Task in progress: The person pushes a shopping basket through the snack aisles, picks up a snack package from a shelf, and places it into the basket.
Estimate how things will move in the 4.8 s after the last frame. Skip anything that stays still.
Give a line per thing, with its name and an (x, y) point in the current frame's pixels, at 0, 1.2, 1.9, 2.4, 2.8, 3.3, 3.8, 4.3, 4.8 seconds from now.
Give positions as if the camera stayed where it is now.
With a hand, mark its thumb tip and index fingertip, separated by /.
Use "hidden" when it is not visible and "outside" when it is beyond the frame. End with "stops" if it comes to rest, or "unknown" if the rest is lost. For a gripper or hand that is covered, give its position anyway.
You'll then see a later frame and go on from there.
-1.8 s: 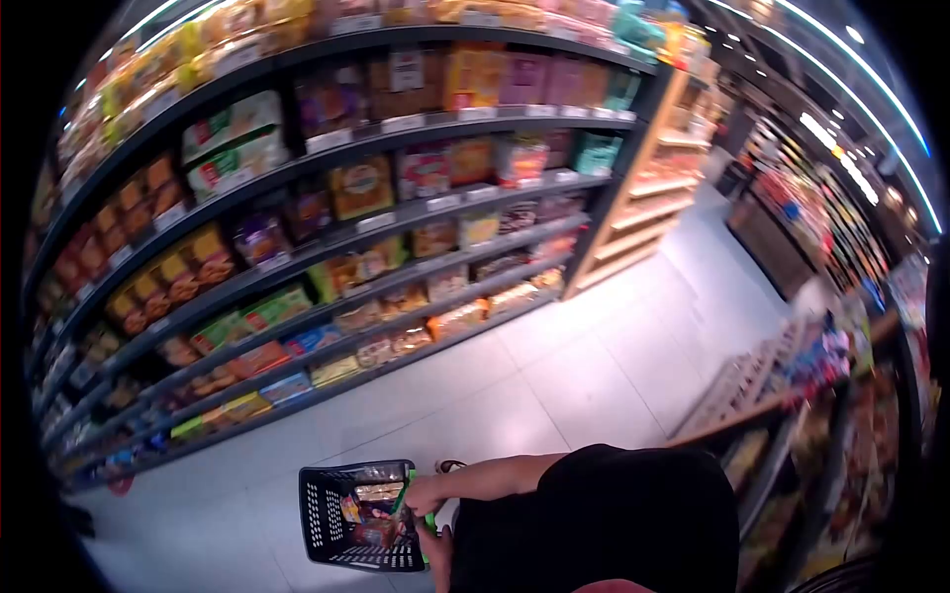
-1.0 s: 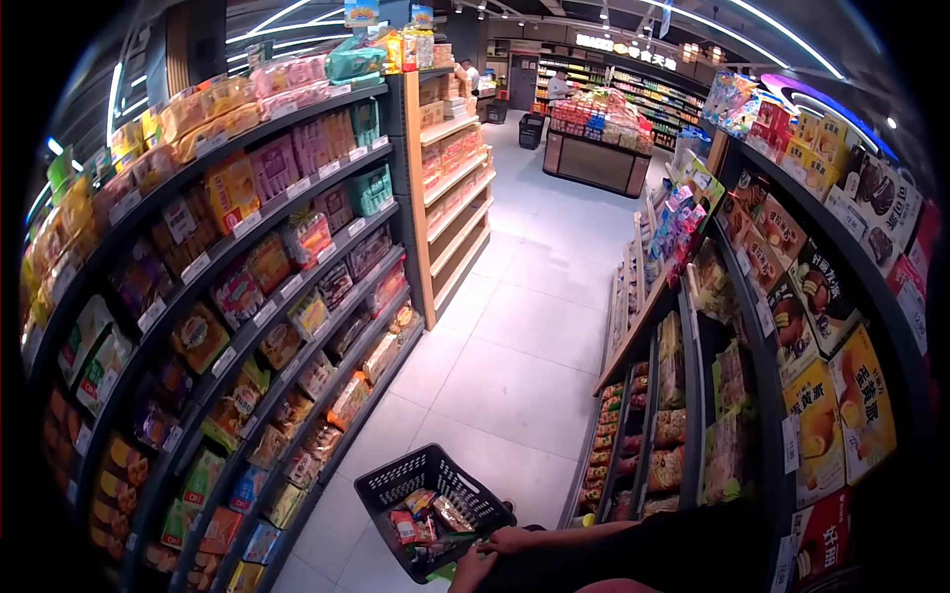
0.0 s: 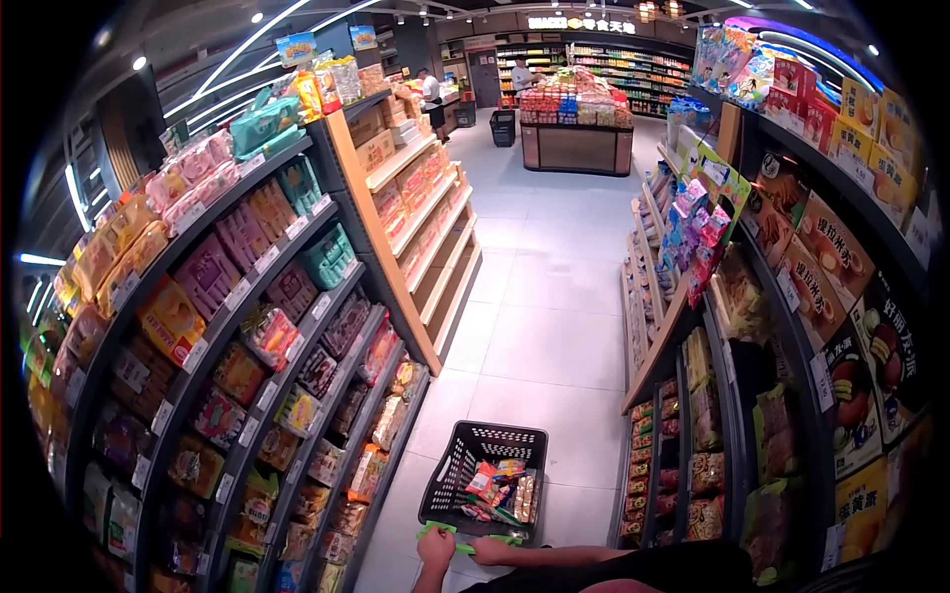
black wheeled shopping basket with green handle: (488, 480) (505, 336) (523, 277) (516, 251) (515, 236) (527, 226) (542, 219) (552, 211) (565, 231)
left hand: (448, 533)/(442, 534) (502, 388)/(497, 362) (514, 318)/(504, 301) (512, 287)/(510, 274) (511, 264)/(509, 254) (511, 252)/(510, 249) (514, 236)/(509, 234) (532, 203)/(529, 197) (563, 208)/(568, 207)
right hand: (472, 556)/(473, 551) (527, 380)/(525, 377) (540, 305)/(536, 303) (540, 274)/(538, 274) (537, 260)/(536, 261) (527, 250)/(532, 255) (516, 230)/(520, 239) (517, 209)/(518, 218) (524, 259)/(521, 266)

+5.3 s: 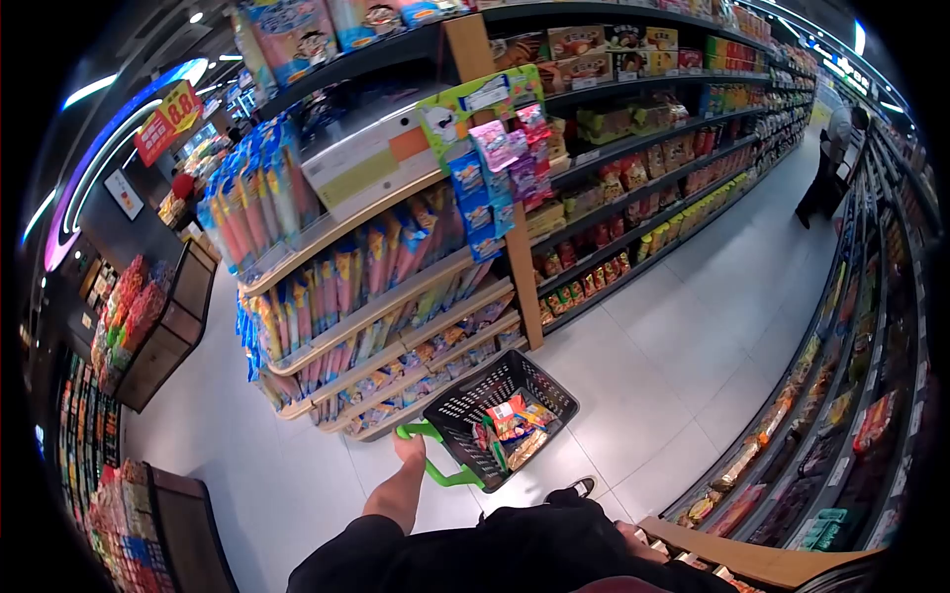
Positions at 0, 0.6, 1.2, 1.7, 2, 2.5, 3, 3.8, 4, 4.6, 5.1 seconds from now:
black wheeled shopping basket with green handle: (500, 420) (569, 351) (611, 298) (652, 258) (669, 241) (685, 229) (695, 217) (722, 193) (732, 189) (777, 204) (813, 242)
left hand: (417, 435)/(403, 429) (492, 356)/(481, 355) (544, 301)/(534, 301) (600, 254)/(589, 255) (623, 234)/(613, 235) (640, 218)/(633, 218) (654, 207)/(652, 208) (691, 186)/(686, 185) (704, 179)/(697, 177) (749, 174)/(745, 170) (800, 202)/(801, 201)
right hand: (612, 526)/(617, 528) (660, 455)/(656, 456) (682, 438)/(679, 442) (723, 348)/(719, 352) (715, 406)/(712, 409) (751, 311)/(748, 315) (755, 341)/(754, 346) (745, 243)/(743, 248) (756, 237)/(755, 242) (797, 263)/(795, 267) (787, 282)/(786, 286)

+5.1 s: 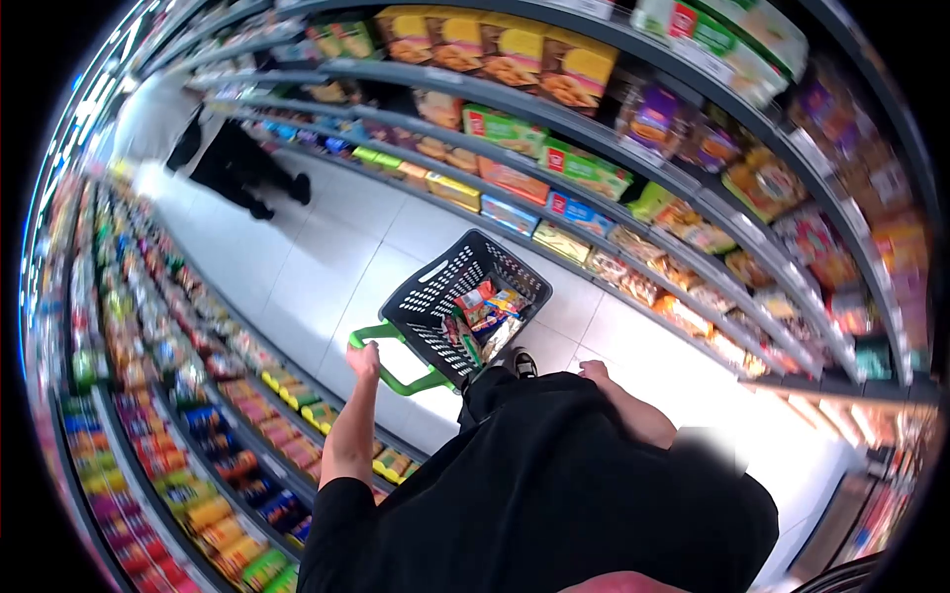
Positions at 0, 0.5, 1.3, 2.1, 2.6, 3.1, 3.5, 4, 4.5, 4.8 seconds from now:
black wheeled shopping basket with green handle: (466, 307) (540, 314) (630, 407) (694, 474) (723, 486) (751, 485) (757, 495) (751, 506) (769, 513) (771, 512)
left hand: (374, 343)/(366, 338) (461, 276)/(459, 265) (616, 338)/(621, 319) (686, 431)/(696, 412) (698, 474)/(697, 459) (727, 477)/(728, 477) (731, 477)/(735, 483) (737, 475)/(734, 478) (751, 503)/(751, 502) (756, 496)/(753, 498)
right hand: (576, 372)/(578, 369) (559, 437)/(556, 441) (560, 458)/(553, 459) (675, 459)/(664, 452) (702, 482)/(689, 482) (726, 494)/(716, 497) (733, 494)/(725, 504) (729, 500)/(728, 504) (754, 507)/(752, 510) (759, 504)/(757, 507)

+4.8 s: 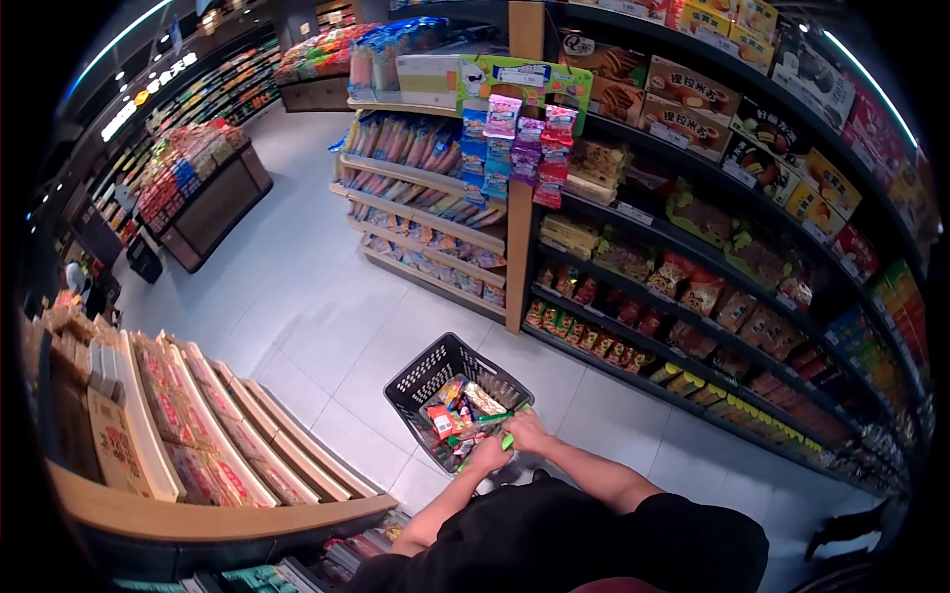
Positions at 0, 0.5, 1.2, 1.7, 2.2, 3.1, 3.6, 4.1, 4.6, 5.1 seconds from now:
black wheeled shopping basket with green handle: (457, 403) (478, 406) (476, 377) (465, 359) (455, 375) (401, 386) (395, 391) (423, 436) (497, 457) (553, 447)
left hand: (510, 451)/(505, 443) (507, 486)/(507, 476) (491, 448)/(491, 438) (452, 429)/(462, 420) (410, 426)/(422, 424) (351, 368)/(358, 368) (348, 351)/(354, 352) (376, 381)/(383, 381) (444, 419)/(450, 417) (477, 435)/(485, 432)
right hand: (506, 439)/(509, 434) (507, 471)/(511, 470) (495, 434)/(496, 428) (460, 416)/(466, 410) (420, 422)/(425, 424) (343, 382)/(344, 382) (335, 364)/(342, 367) (364, 399)/(371, 403) (379, 473)/(371, 474) (427, 498)/(427, 498)

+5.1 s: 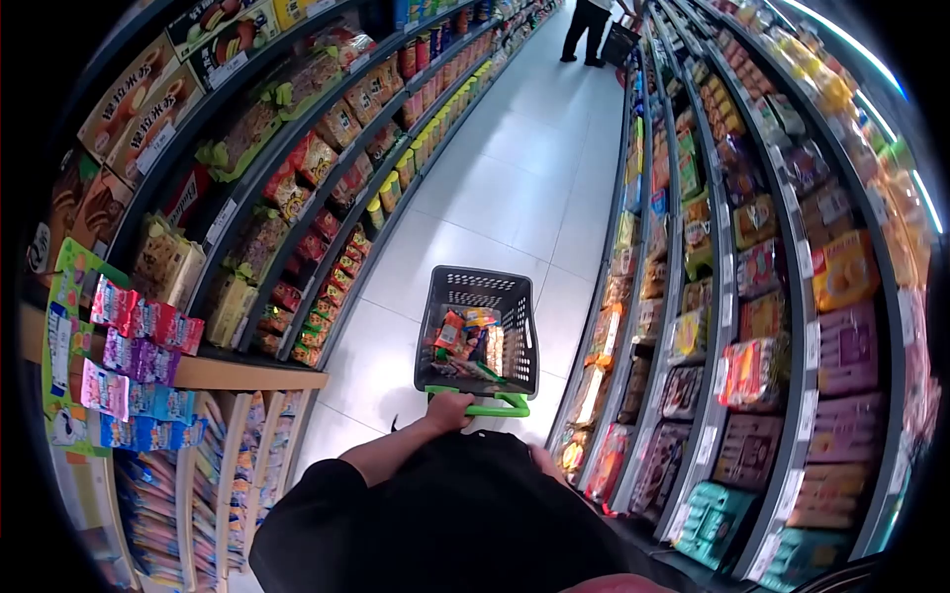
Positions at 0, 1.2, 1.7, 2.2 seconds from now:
black wheeled shopping basket with green handle: (478, 332) (492, 217) (497, 156) (506, 132)
left hand: (474, 413)/(469, 405) (485, 288)/(472, 278) (478, 191)/(477, 179) (484, 155)/(479, 149)
right hand: (531, 445)/(531, 445) (492, 282)/(499, 274) (492, 191)/(506, 184) (494, 163)/(506, 165)

